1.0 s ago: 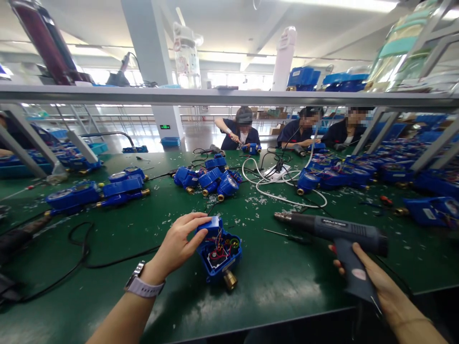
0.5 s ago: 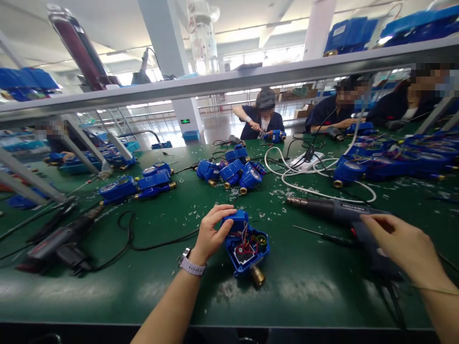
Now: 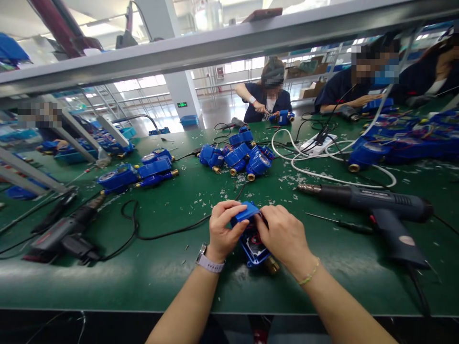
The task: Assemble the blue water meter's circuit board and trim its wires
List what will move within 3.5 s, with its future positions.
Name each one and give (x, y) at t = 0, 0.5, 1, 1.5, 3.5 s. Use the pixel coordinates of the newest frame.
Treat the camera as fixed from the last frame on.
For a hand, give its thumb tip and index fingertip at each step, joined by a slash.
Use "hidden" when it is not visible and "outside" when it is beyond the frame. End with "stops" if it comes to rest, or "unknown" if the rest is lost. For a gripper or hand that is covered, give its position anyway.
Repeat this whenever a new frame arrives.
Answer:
blue water meter body: (257, 247) (257, 247) (259, 244) (258, 244) (239, 249)
blue meter cover: (245, 212) (249, 217) (247, 214) (245, 213) (235, 208)
left hand: (247, 219)/(246, 208) (247, 216)/(249, 211) (246, 215)/(247, 204) (239, 213)/(244, 205) (234, 204)/(233, 195)
right hand: (254, 214)/(262, 220) (263, 226)/(264, 232) (261, 225)/(262, 231) (263, 224)/(264, 218) unknown

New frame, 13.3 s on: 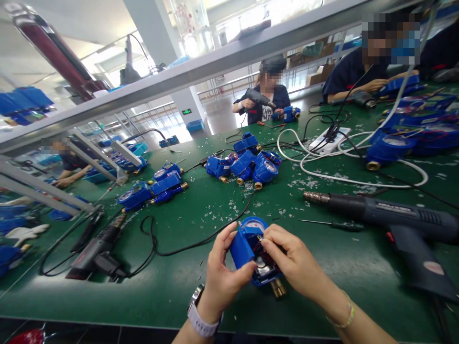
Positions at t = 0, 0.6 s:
blue meter cover: (242, 251) (247, 260)
left hand: (253, 261)/(234, 226) (258, 269)/(241, 236)

